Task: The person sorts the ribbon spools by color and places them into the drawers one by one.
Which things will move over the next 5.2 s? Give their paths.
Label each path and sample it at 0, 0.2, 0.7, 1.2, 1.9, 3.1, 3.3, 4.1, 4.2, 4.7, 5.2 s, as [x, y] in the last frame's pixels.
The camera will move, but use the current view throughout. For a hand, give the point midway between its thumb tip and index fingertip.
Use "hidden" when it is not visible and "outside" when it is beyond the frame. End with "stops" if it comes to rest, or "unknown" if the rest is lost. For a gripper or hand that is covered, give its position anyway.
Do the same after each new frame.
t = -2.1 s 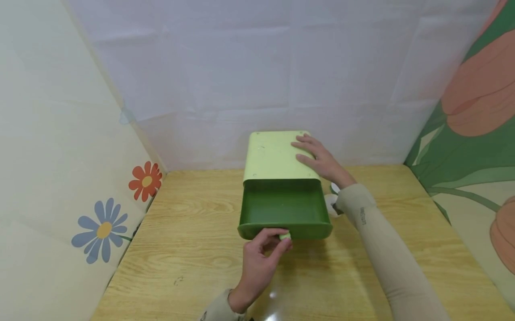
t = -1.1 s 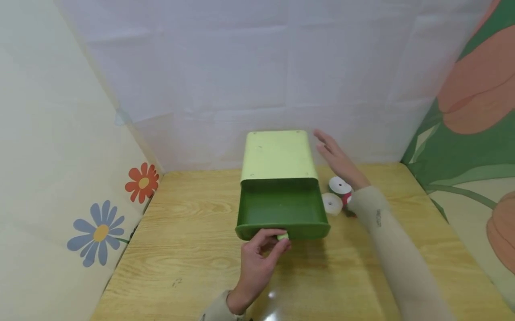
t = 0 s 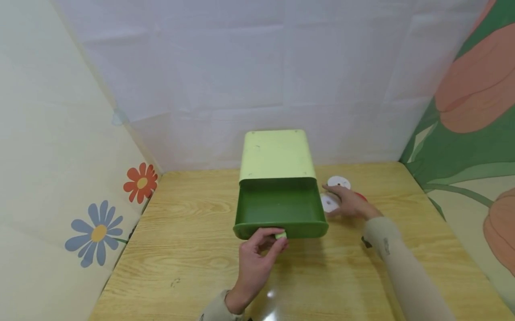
cream ribbon spool: [329, 203] [329, 203] [329, 204] [329, 194] [336, 183] [323, 182] [317, 186] [301, 192] [300, 194] [293, 199] [290, 204]
right hand: [316, 200] [317, 201] [316, 202] [318, 194] [327, 182] [316, 183] [309, 185] [293, 192] [291, 193] [286, 201] [282, 208]

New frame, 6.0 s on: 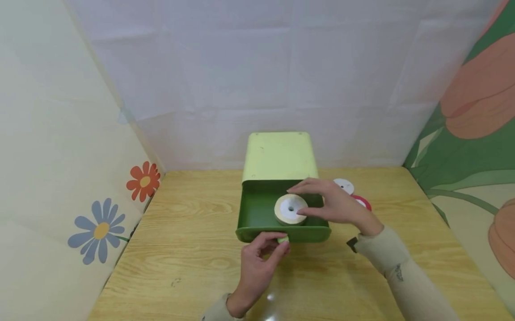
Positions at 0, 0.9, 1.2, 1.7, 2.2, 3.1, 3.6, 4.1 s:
dark green top drawer with round knob: [282, 215] [284, 215] [283, 215] [283, 215] [284, 215] [283, 209] [283, 205] [283, 202]
left hand: [278, 241] [279, 241] [279, 241] [279, 242] [279, 241] [278, 230] [278, 222] [278, 215]
right hand: [285, 203] [285, 154] [284, 153] [284, 158] [284, 159] unknown

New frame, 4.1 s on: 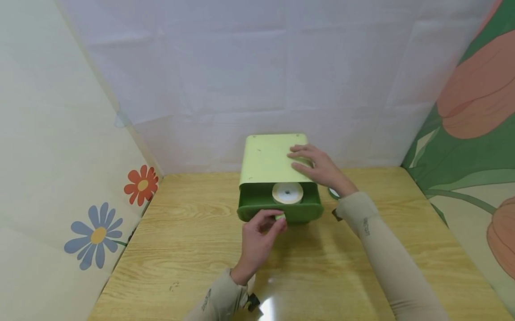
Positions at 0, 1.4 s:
left hand: [275, 218] [274, 199]

